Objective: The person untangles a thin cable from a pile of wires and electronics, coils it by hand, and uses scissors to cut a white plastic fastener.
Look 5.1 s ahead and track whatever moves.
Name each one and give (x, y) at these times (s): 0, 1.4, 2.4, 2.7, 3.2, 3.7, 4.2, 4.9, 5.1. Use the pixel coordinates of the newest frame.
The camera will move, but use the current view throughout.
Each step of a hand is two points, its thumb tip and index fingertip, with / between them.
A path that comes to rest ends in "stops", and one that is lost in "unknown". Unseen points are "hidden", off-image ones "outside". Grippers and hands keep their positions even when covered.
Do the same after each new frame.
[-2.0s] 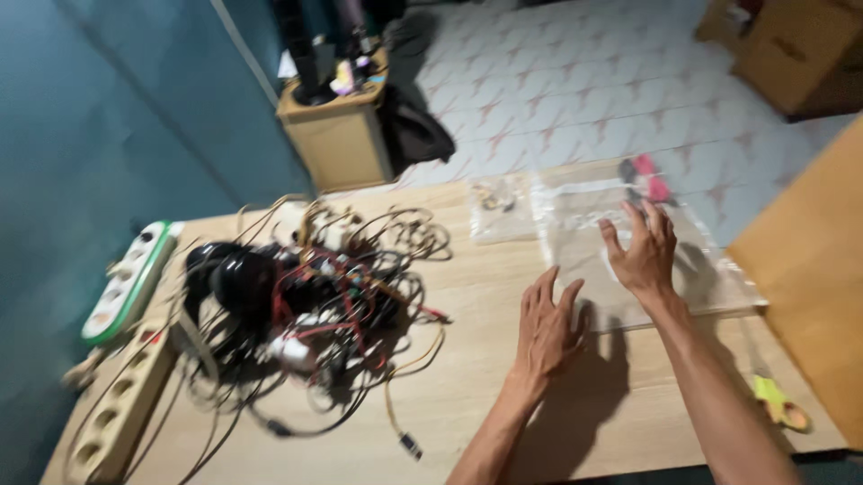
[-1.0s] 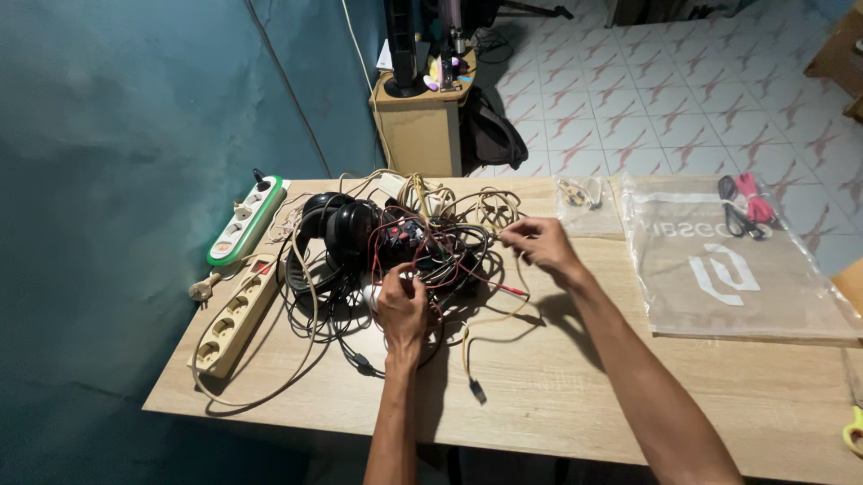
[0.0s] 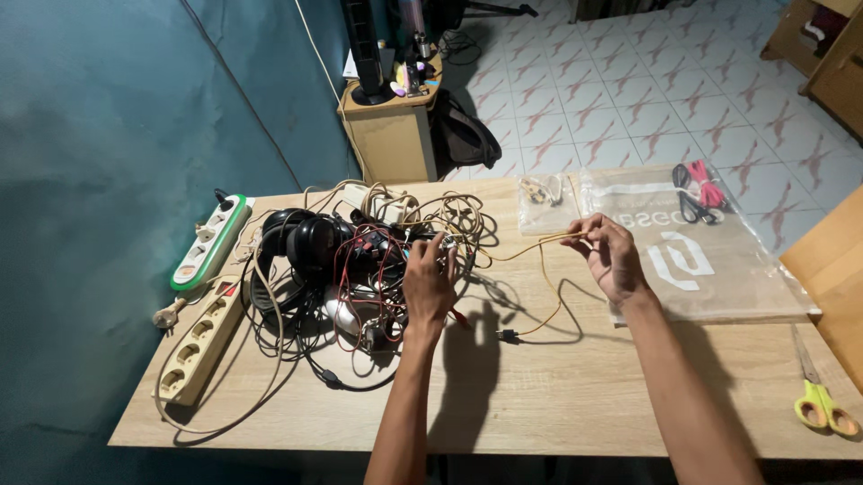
thin yellow USB cable: (550, 263) (550, 285) stops
short black audio splitter cable with red and green plugs: hidden (485, 256) (530, 246) (533, 243) (539, 246) (532, 247) (541, 249) stops
left hand: (453, 251)/(443, 239) (500, 278)/(485, 280) (498, 279)/(497, 273) (491, 263)/(489, 253) (504, 248)/(511, 243) (488, 245)/(497, 235) (530, 253)/(536, 250) stops
right hand: (594, 231)/(592, 236) (497, 236)/(487, 246) (574, 222)/(568, 221) (589, 231)/(582, 229) (577, 238)/(572, 236) (566, 244)/(563, 241) (547, 255)/(541, 253) stops

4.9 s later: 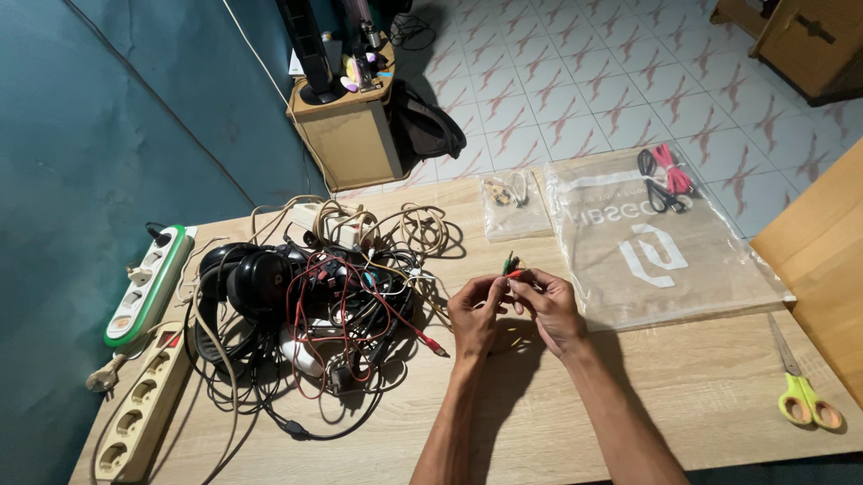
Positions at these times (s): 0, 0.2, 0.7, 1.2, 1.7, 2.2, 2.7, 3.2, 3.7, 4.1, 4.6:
short black audio splitter cable with red and green plugs: (510, 272) (511, 273) (511, 274) (521, 274) (532, 276) (522, 279) (469, 309) (380, 360) (364, 322) (398, 286) (420, 286)
left hand: (502, 283)/(504, 277) (501, 282)/(504, 278) (502, 282)/(506, 279) (512, 287)/(513, 280) (518, 293)/(519, 280) (509, 292)/(507, 282) (450, 312)/(448, 300) (356, 356)/(356, 342) (163, 257)/(167, 253) (196, 257)/(189, 250) (174, 245)/(168, 245)
right hand: (513, 282)/(508, 280) (513, 282)/(509, 279) (508, 285)/(509, 281) (527, 273)/(523, 271) (544, 268)/(540, 265) (542, 272)/(537, 263) (476, 322)/(468, 295) (397, 355)/(390, 355) (367, 316)/(363, 315) (403, 289)/(402, 286) (423, 290)/(421, 292)

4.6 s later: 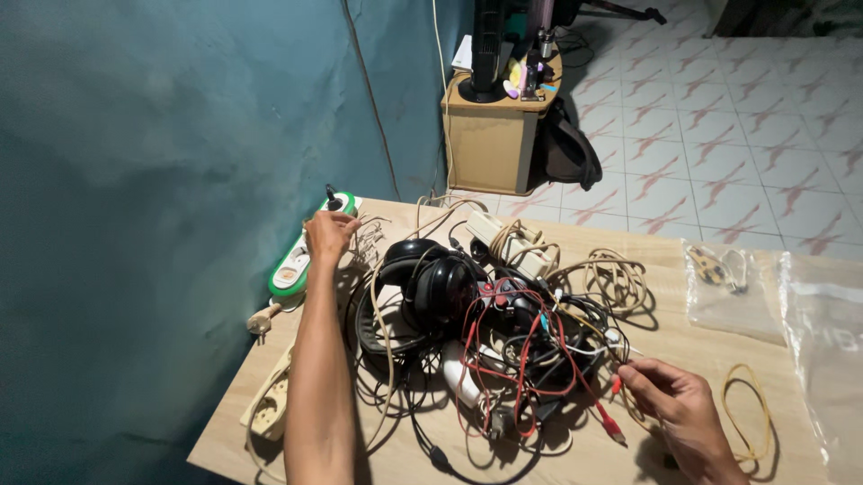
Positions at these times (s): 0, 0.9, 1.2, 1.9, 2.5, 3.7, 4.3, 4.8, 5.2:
short black audio splitter cable with red and green plugs: (622, 366) (718, 409) (821, 459) (769, 438) (777, 450) (765, 460) (762, 458) (771, 480) (768, 457)
white twist tie: (361, 222) (554, 272) (769, 409) (770, 445) (785, 450) hidden hidden hidden (777, 455)
left hand: (359, 223)/(352, 221) (533, 296)/(540, 282) (757, 424)/(761, 417) (772, 448)/(770, 445) (778, 454)/(778, 446) (781, 479)/(785, 476) (772, 474)/(776, 471) (763, 481)/(774, 479) (762, 460)/(768, 450)
right hand: (628, 375)/(619, 374) (732, 429)/(718, 416) (837, 480)/(815, 470) (779, 452)/(763, 452) (816, 456)/(780, 440) (784, 464)/(760, 459) (781, 463)/(764, 456) (771, 467)/(756, 461) (796, 462)/(784, 453)

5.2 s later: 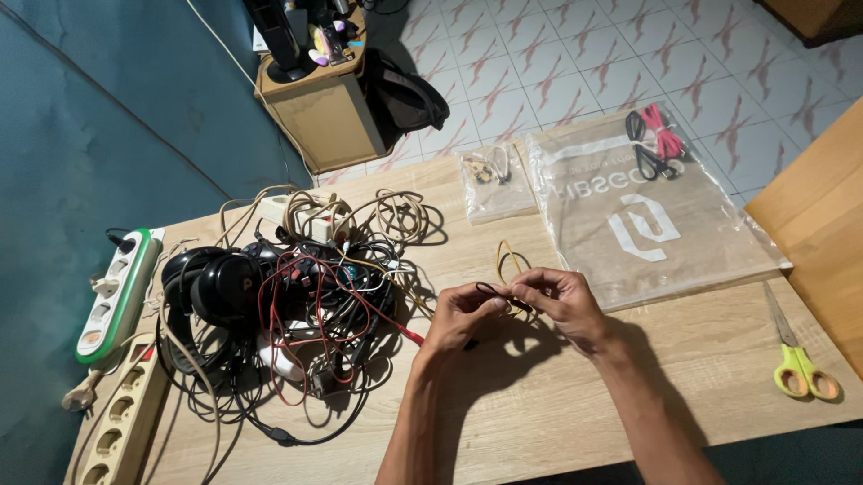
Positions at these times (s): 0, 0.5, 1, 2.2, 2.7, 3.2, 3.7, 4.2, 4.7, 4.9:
short black audio splitter cable with red and green plugs: (504, 298) (498, 286) (506, 308) (513, 296) (523, 300) (525, 299) (524, 300) (521, 306) stops
left hand: (500, 302)/(506, 293) (498, 293)/(504, 285) (511, 313)/(515, 300) (510, 287)/(503, 290) (506, 283)/(505, 278) (510, 290)/(506, 269) (511, 291)/(513, 283) (510, 293)/(514, 283) (508, 290)/(511, 286) (503, 285)/(507, 282)
right hand: (519, 293)/(513, 290) (513, 290)/(510, 282) (522, 286)/(520, 279) (523, 296)/(520, 287) (527, 290)/(522, 287) (528, 283)/(525, 278) (526, 285)/(520, 278) (523, 291)/(518, 281) (519, 295)/(513, 283) (528, 286)/(522, 274)

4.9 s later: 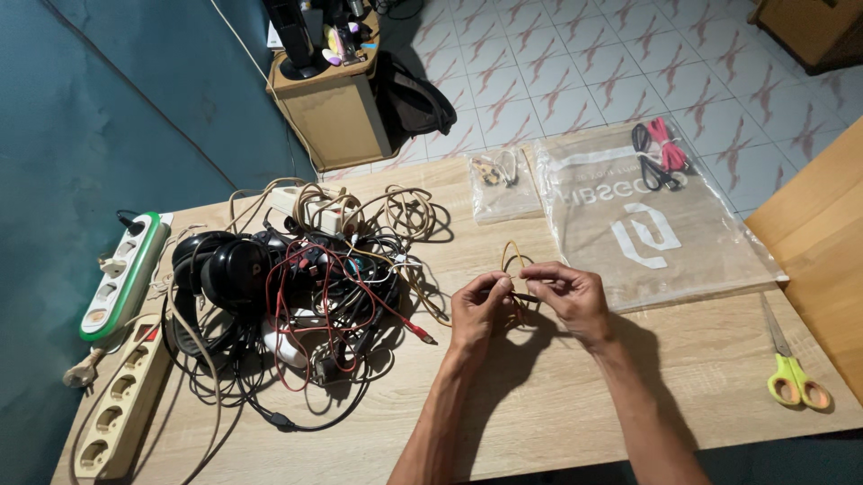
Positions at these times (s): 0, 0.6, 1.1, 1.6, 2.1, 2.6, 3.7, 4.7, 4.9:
short black audio splitter cable with red and green plugs: (519, 299) (518, 302) (522, 305) (518, 292) (514, 304) (538, 323) stops
white twist tie: (514, 278) (516, 282) (518, 286) (524, 290) (529, 294) (535, 299) (531, 298) (531, 303) hidden
left hand: (506, 282)/(510, 279) (506, 284)/(510, 280) (507, 287)/(514, 284) (507, 282)/(507, 274) (493, 279)/(501, 276) (525, 303)/(534, 305) (524, 302)/(531, 299) (520, 301)/(522, 291) (524, 302)/(524, 290)
right hand: (531, 283)/(525, 272) (517, 292)/(519, 286) (527, 287)/(527, 281) (516, 290)/(523, 279) (533, 316)/(514, 307) (542, 303)/(535, 301) (543, 311)/(538, 293) (542, 312)/(538, 304) (538, 307)/(538, 303)

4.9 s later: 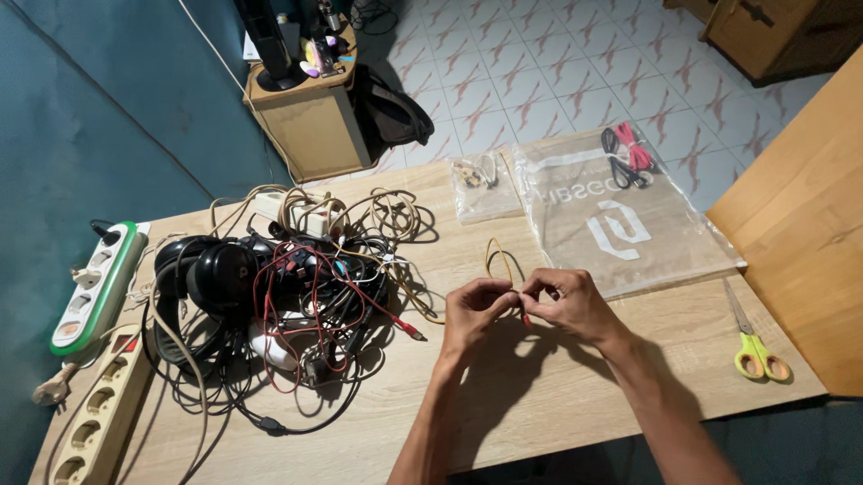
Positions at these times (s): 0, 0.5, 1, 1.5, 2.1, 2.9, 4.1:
short black audio splitter cable with red and green plugs: (523, 311) (524, 301) (516, 307) (517, 298) (508, 307) (508, 298) (519, 273)
left hand: (511, 296)/(510, 284) (505, 290)/(512, 281) (510, 298)/(516, 294) (492, 278)/(500, 277) (486, 278)/(489, 278) (493, 278)/(493, 272) (489, 279)/(498, 281)
right hand: (523, 300)/(523, 296) (520, 303)/(525, 299) (525, 319)/(518, 305) (521, 329)/(519, 314) (520, 328)/(524, 321) (521, 316)/(509, 291) (548, 280)/(548, 263)

